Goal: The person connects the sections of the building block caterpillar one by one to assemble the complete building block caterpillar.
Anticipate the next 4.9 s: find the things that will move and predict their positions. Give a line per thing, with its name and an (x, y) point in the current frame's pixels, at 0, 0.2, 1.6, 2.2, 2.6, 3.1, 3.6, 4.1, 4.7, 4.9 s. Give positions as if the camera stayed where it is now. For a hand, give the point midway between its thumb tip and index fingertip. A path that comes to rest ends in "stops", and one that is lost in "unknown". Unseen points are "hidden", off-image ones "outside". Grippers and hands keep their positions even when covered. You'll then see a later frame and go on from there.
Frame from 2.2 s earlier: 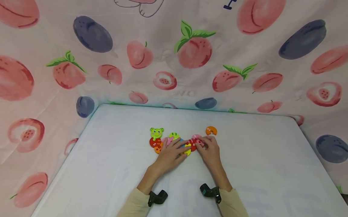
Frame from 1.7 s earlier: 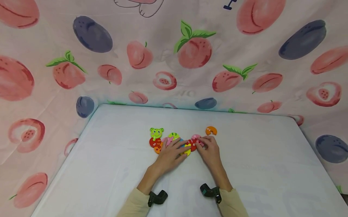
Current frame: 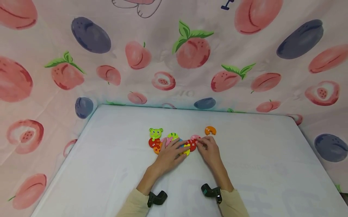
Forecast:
orange caterpillar tail block: (210, 130) (210, 130) (210, 131) (209, 134) (208, 134) (207, 137) (207, 141) (209, 142) (203, 145) (203, 145)
right hand: (197, 141) (198, 140) (207, 137) (208, 139) (208, 140) (208, 140) (205, 141) (207, 140) (200, 144) (200, 144)

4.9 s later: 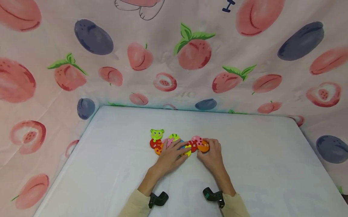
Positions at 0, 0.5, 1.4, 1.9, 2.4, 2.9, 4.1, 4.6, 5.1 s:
left hand: (190, 152) (190, 152) (190, 152) (188, 151) (166, 143) stops

